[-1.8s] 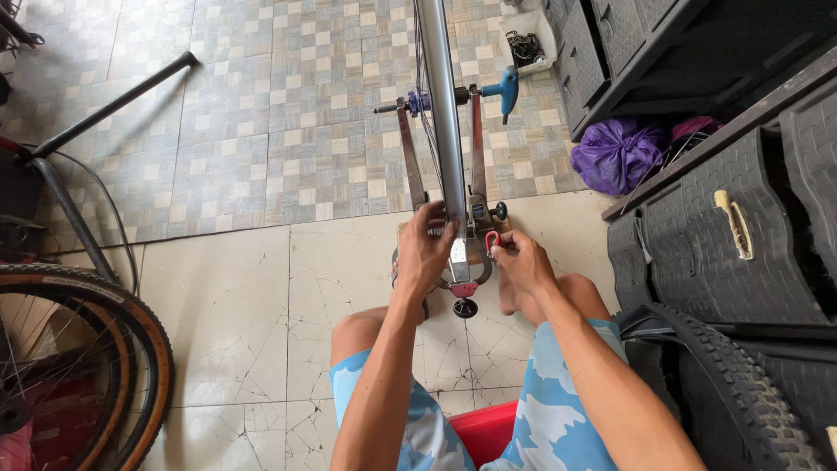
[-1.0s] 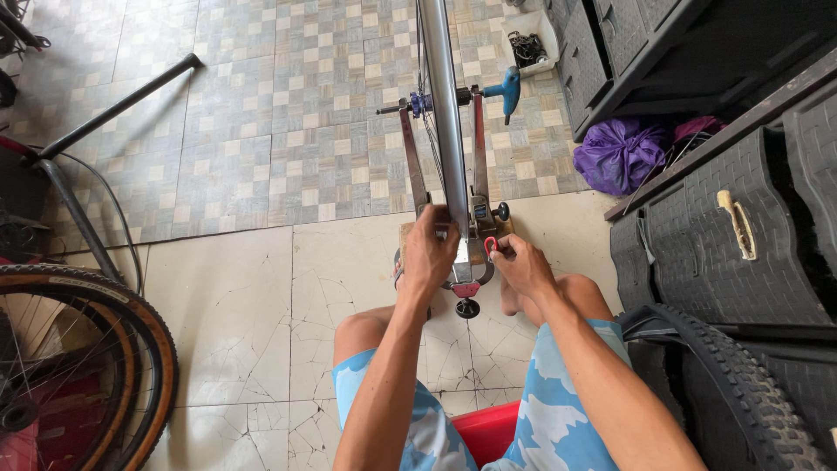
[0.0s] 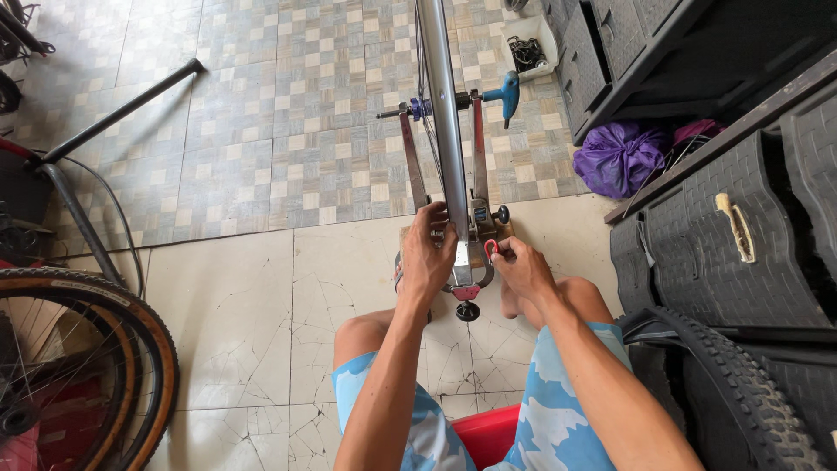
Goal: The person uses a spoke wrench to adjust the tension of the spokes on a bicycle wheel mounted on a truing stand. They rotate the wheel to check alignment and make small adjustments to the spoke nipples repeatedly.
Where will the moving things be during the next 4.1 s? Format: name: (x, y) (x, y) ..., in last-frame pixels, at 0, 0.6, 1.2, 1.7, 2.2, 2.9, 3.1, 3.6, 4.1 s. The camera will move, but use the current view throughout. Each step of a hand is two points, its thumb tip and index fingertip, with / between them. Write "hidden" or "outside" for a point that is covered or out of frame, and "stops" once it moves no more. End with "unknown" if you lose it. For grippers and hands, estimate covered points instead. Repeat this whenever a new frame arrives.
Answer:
silver-rimmed bicycle wheel with blue hub: (442, 107) (442, 108) (441, 106) (442, 107) (444, 108) (440, 109) (441, 109) (439, 109) (413, 132)
small red spoke wrench: (490, 249) (491, 249) (490, 249) (490, 250) (490, 251) (489, 252) (489, 251) (513, 246) (490, 289)
left hand: (450, 227)/(442, 209) (455, 231)/(449, 225) (455, 237)/(445, 223) (458, 234)/(445, 221) (457, 236)/(446, 222) (451, 228)/(443, 217) (453, 242)/(445, 227) (436, 255)/(443, 235) (444, 268)/(444, 257)
right hand: (495, 255)/(499, 253) (495, 255)/(498, 251) (493, 255)/(496, 252) (493, 256)/(497, 253) (493, 257)/(497, 254) (493, 258)/(497, 254) (493, 257)/(496, 253) (517, 242)/(517, 233) (479, 285)/(489, 288)

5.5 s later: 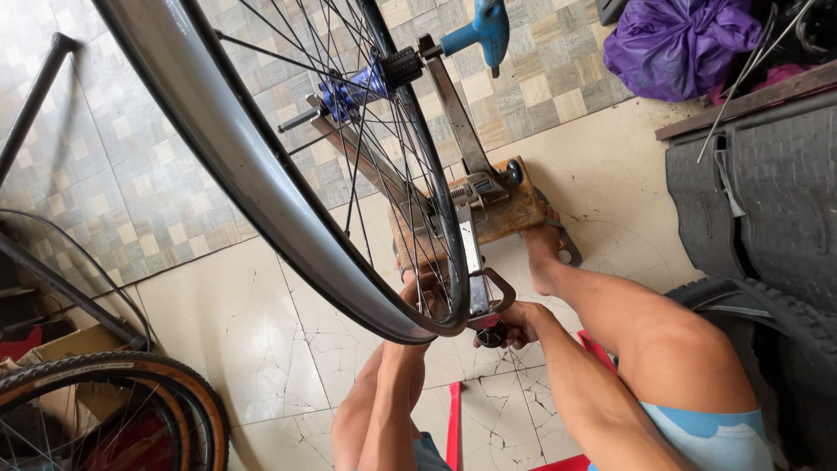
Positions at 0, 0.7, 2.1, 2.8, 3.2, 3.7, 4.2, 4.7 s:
silver-rimmed bicycle wheel with blue hub: (333, 124) (333, 128) (324, 139) (324, 140) (336, 128) (351, 128) (335, 138) (338, 195)
small red spoke wrench: hidden hidden hidden hidden hidden (497, 259) (531, 303) (526, 306)
left hand: (432, 289)/(436, 277) (433, 296)/(432, 279) (426, 299)/(430, 277) (428, 297)/(438, 287) (428, 293)/(425, 286) (432, 326)/(428, 296) (432, 318)/(433, 301) (425, 350)/(421, 326)
right hand: (480, 324)/(480, 342) (483, 325)/(485, 342) (479, 266)/(475, 258) (472, 267)/(469, 264) (493, 244)/(508, 226) (482, 266)/(480, 250) (513, 311)/(513, 294) (509, 313)/(510, 298)

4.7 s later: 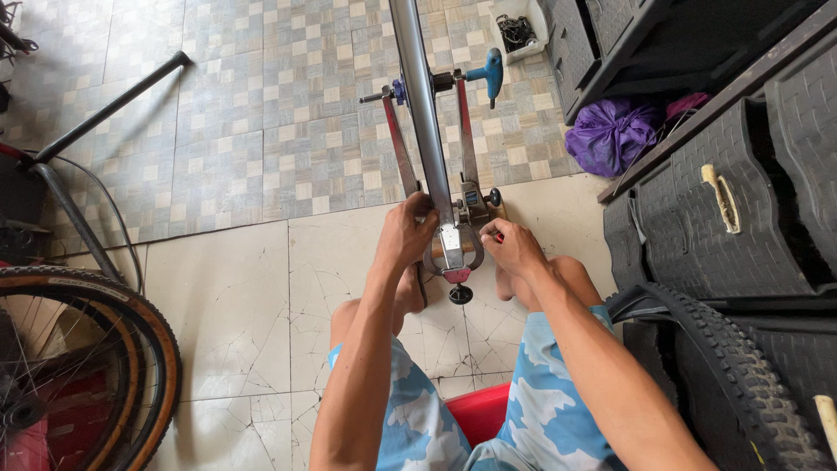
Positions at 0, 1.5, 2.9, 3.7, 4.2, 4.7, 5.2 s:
left hand: (434, 211)/(432, 205) (438, 225)/(436, 214) (434, 227)/(434, 211) (421, 219)/(423, 192) (423, 225)/(424, 197) (417, 214)/(416, 183) (435, 226)/(434, 209)

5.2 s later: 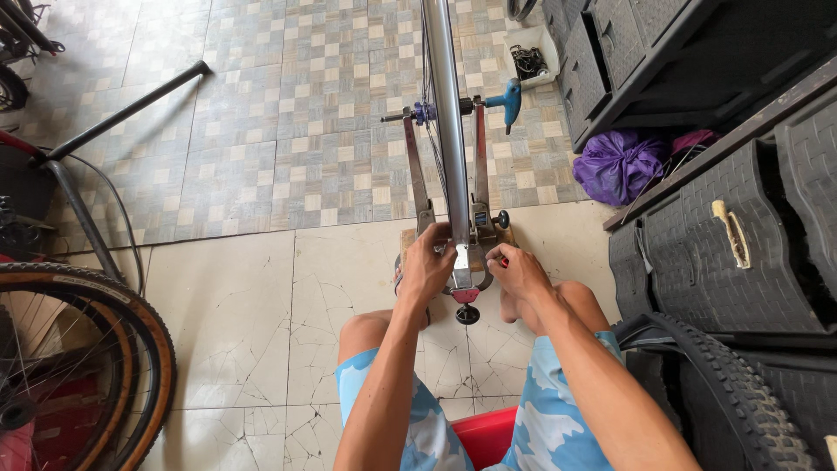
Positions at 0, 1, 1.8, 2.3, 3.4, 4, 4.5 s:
silver-rimmed bicycle wheel with blue hub: (445, 111) (444, 113) (444, 112) (443, 112) (445, 116) (428, 121) (420, 127)
small red spoke wrench: (502, 262) (500, 262) (500, 262) (498, 263) (491, 231) (467, 228) (469, 229)
left hand: (450, 242)/(450, 226) (450, 208)/(447, 199) (447, 178)/(440, 170) (454, 230)/(446, 220) (439, 246)/(448, 233) (461, 221)/(456, 221) (459, 226)/(454, 228)
right hand: (490, 262)/(491, 259) (489, 264)/(490, 260) (488, 265)/(490, 260) (489, 265)/(490, 262) (490, 235)/(488, 218) (469, 233)/(474, 236) (463, 235)/(472, 239)

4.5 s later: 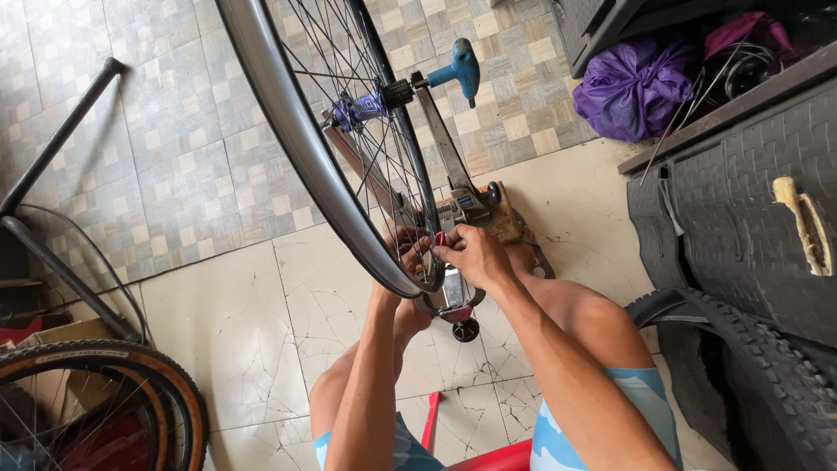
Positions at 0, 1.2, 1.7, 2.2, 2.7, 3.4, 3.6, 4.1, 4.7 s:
small red spoke wrench: (441, 239) (432, 253) (434, 235) (429, 241) (428, 248) (428, 249) (426, 249) (435, 241) (444, 241)
left hand: (427, 238)/(424, 235) (438, 242)/(427, 246) (415, 238)/(411, 241) (416, 239)/(415, 238) (423, 242)/(423, 244) (420, 246)/(419, 249) (423, 245)/(416, 242) (422, 233)/(407, 244) (427, 226)/(422, 225)
right hand: (433, 252)/(447, 250) (439, 260)/(433, 255) (437, 244)/(441, 242) (429, 251)/(431, 248) (432, 252)/(426, 245) (428, 267)/(424, 224) (429, 259)/(419, 230) (431, 255)/(422, 248) (441, 239)/(439, 233)

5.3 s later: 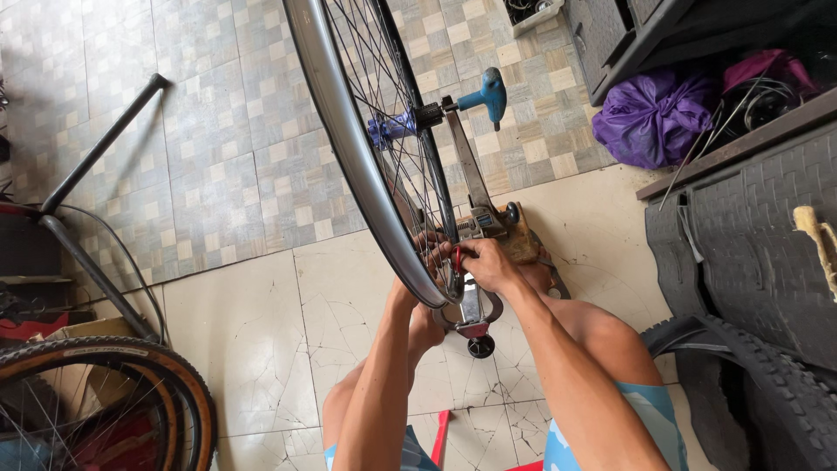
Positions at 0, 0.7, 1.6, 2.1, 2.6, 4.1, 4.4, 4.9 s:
left hand: (447, 244)/(444, 242) (448, 255)/(447, 263) (452, 248)/(446, 254) (448, 257)/(445, 259) (452, 251)/(445, 255) (447, 253)/(443, 250) (449, 258)/(444, 265) (460, 255)/(440, 264)

